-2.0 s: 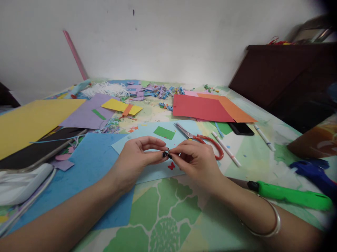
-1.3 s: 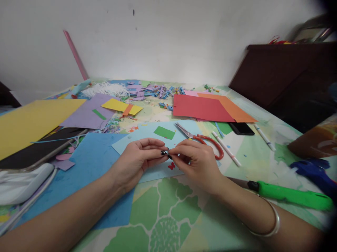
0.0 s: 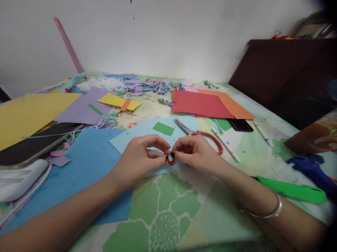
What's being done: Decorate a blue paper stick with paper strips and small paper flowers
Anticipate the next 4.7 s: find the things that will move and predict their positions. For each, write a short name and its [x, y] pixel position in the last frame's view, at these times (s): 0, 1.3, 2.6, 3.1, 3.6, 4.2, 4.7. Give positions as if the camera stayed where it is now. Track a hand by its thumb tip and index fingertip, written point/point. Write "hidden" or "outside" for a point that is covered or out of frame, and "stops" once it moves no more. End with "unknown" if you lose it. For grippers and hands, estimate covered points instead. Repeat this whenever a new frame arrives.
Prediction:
small light blue paper flower: [170, 157] [170, 163] [168, 158] hidden hidden [173, 164] [170, 210]
left hand: [169, 159]/[171, 152] [164, 163]/[172, 165] [165, 157]/[166, 162] [168, 155]/[172, 159] unknown
right hand: [175, 156]/[173, 159] [176, 160]/[174, 162] [174, 159]/[173, 158] [180, 132]/[182, 140] [180, 137]/[185, 145] [321, 164]/[322, 166] [312, 175]/[333, 185]

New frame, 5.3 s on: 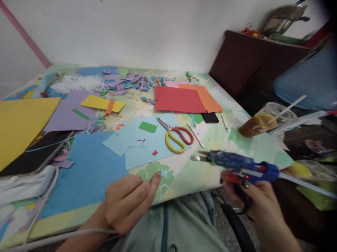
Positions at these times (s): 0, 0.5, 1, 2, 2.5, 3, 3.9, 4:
blue hot glue gun: [240, 167] [204, 183] [205, 182] [206, 183] [208, 182] [206, 183] [205, 187] [205, 187]
left hand: [149, 190]/[166, 182] [144, 187]/[160, 180] [142, 184]/[156, 180] [145, 185]/[157, 178] [146, 184]/[158, 179] [145, 186]/[157, 181] [145, 188]/[158, 182] [145, 185]/[158, 179]
right hand: [240, 178]/[227, 177] [202, 196]/[200, 200] [202, 197]/[204, 206] [205, 200]/[202, 189] [204, 200]/[201, 195] [205, 201]/[202, 188] [205, 204]/[199, 190] [206, 204]/[200, 189]

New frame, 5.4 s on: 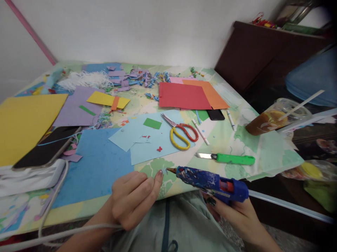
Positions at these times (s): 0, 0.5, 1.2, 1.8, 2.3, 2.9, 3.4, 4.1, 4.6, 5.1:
blue hot glue gun: [211, 183] [220, 185] [275, 155] [267, 151] stops
small light blue paper flower: [164, 171] [163, 172] [159, 161] [162, 158] [161, 158] [159, 147] [159, 149] stops
left hand: [154, 183]/[165, 180] [157, 180]/[161, 177] [154, 161]/[154, 164] [163, 158]/[159, 162] [161, 161]/[159, 162] [152, 160]/[157, 152] [153, 160]/[158, 153] [150, 165]/[158, 155] stops
right hand: [210, 201]/[204, 189] [216, 203]/[207, 187] [268, 158]/[278, 160] [205, 156]/[203, 155] [166, 158]/[164, 161] [162, 145]/[161, 147] [163, 146]/[161, 149] stops

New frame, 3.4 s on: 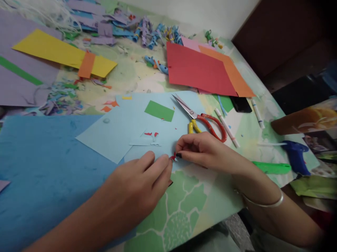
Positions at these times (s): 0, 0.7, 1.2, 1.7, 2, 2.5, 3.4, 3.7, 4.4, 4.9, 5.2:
left hand: [167, 179]/[173, 165] [159, 183]/[173, 167] [158, 183]/[173, 167] [157, 181]/[171, 169] [158, 181]/[173, 166] [158, 182]/[172, 168] [155, 181]/[172, 169] stops
right hand: [182, 153]/[180, 159] [180, 154]/[179, 159] [178, 151]/[179, 157] [179, 154]/[180, 159] [179, 155]/[179, 159] [179, 155]/[179, 158] [181, 156]/[178, 158] [180, 155]/[178, 157] [180, 156]/[180, 157] [183, 158]/[181, 159] [188, 168]/[177, 159]

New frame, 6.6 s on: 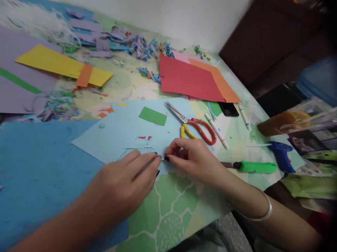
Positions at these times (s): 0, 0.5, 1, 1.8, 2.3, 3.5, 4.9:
small light blue paper flower: [163, 157] [162, 147] [182, 145] [174, 148] [179, 154] [178, 152] [172, 154]
small red paper flower: [166, 155] [164, 149] [169, 149] [176, 150] [179, 155] hidden hidden
left hand: [151, 172]/[160, 163] [167, 153]/[169, 156] [180, 142]/[180, 149] [177, 152]/[177, 154] [175, 156]/[179, 160] [176, 154]/[176, 162] [175, 157]/[176, 163]
right hand: [170, 157]/[169, 159] [168, 149]/[166, 148] [187, 147]/[180, 119] [197, 137]/[194, 141] [184, 155]/[182, 154] [186, 156]/[181, 150] [177, 154]/[177, 158]

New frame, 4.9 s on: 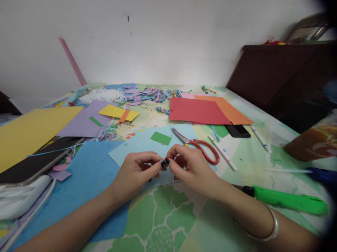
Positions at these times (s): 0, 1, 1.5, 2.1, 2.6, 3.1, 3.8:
left hand: [166, 163]/[167, 169] [162, 159]/[164, 163] [161, 158]/[163, 159] [165, 159]/[165, 161] [166, 157]/[164, 161] [165, 157]/[164, 159] [167, 155]/[164, 161]

